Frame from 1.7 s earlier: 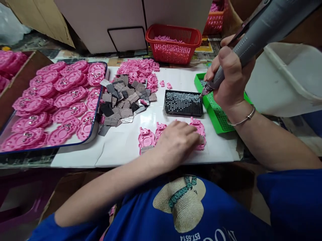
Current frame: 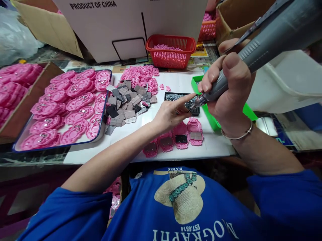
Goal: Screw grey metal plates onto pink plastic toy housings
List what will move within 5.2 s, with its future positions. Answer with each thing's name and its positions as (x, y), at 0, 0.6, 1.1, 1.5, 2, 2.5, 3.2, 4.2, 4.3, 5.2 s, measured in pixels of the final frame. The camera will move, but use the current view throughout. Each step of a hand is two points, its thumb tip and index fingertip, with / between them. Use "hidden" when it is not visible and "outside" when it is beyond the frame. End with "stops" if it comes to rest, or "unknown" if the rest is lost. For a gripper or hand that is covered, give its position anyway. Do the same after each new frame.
grey electric screwdriver: (257, 54) (255, 63) (254, 69) (244, 83) (234, 86) (242, 65) (220, 55) (206, 80) (203, 82) (219, 64)
left hand: (189, 115)/(196, 95) (190, 119)/(196, 99) (192, 121)/(198, 102) (202, 149)/(201, 136) (197, 143)/(201, 136) (198, 145)/(201, 137) (184, 146)/(187, 139) stops
right hand: (228, 54)/(223, 51) (227, 65)/(228, 58) (225, 75)/(225, 71) (216, 89)/(221, 79) (207, 96)/(210, 90) (209, 76)/(212, 67) (195, 66)/(199, 62) (184, 85)/(188, 80) (179, 92)/(184, 86) (191, 73)/(197, 62)

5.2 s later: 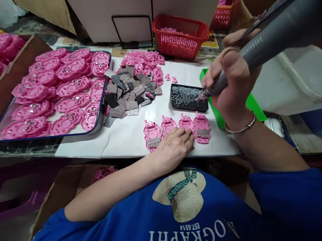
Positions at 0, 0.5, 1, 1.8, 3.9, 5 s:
grey electric screwdriver: (257, 49) (251, 39) (269, 70) (274, 81) hidden (226, 85)
left hand: (192, 144)/(192, 137) (191, 144)/(193, 136) (194, 124)/(189, 109) (192, 127)/(181, 127) (193, 138)/(189, 129) (201, 145)/(201, 144)
right hand: (218, 58)/(224, 47) (217, 52)/(222, 48) (276, 39)/(251, 52) unknown

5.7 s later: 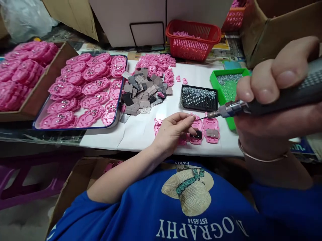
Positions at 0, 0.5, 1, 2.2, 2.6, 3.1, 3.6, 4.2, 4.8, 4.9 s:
grey electric screwdriver: (270, 80) (258, 94) (252, 92) (196, 81) (198, 84) (265, 35) (265, 40) (265, 40) (233, 64) (217, 73)
left hand: (198, 115)/(195, 120) (192, 113)/(192, 115) (190, 110)/(193, 114) (187, 144)/(188, 136) stops

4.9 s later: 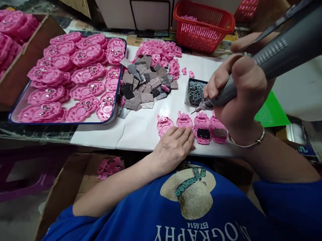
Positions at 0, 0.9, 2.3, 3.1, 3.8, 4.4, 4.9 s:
grey electric screwdriver: (262, 62) (238, 75) (307, 24) (207, 69) (185, 81) (211, 68) (315, 18)
left hand: (194, 144)/(195, 134) (193, 144)/(194, 135) (172, 147)/(175, 136) stops
right hand: (240, 56)/(233, 56) (198, 87)/(206, 85) (251, 45)/(254, 43) (174, 74)/(184, 71) (153, 88)/(165, 77) (168, 82)/(178, 70) (256, 40)/(259, 38)

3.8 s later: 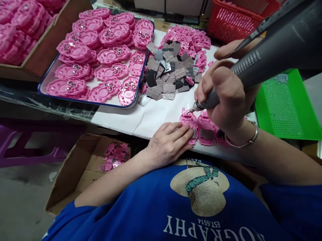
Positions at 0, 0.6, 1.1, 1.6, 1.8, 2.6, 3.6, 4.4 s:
grey electric screwdriver: (254, 67) (296, 53) outside outside outside outside hidden (268, 69)
right hand: (211, 71)/(218, 61) (237, 65)/(237, 55) outside (312, 41)/(314, 38) (311, 42)/(312, 40) (313, 42)/(315, 40) unknown

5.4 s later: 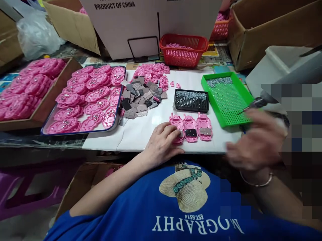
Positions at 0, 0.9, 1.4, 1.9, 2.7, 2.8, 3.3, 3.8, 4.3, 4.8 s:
pink toy housing with light grey plate: (175, 129) (165, 122) (157, 130) (133, 141) (99, 188) (97, 191) (94, 203) stops
pink toy housing with grey plate: (178, 136) (166, 125) (161, 134) (142, 142) (106, 186) (102, 190) hidden hidden hidden hidden
pink toy housing with black plate: (190, 129) (203, 133) (171, 125) (145, 133) (100, 187) (96, 192) hidden hidden hidden hidden
pink toy housing with grey plate: (204, 127) (206, 136) (177, 130) (153, 136) (109, 180) (105, 185) hidden hidden hidden hidden
left hand: (185, 152)/(182, 134) (163, 135)/(168, 119) (160, 135)/(157, 120) (139, 148)/(149, 132) unknown
right hand: (216, 138)/(236, 115) (211, 139)/(207, 129) (184, 135)/(176, 124) (158, 150)/(144, 145) (128, 188)/(100, 199) (138, 176)/(119, 185) (146, 156)/(135, 159) (109, 108)/(114, 108) (110, 105)/(112, 107) (112, 105)/(116, 106)

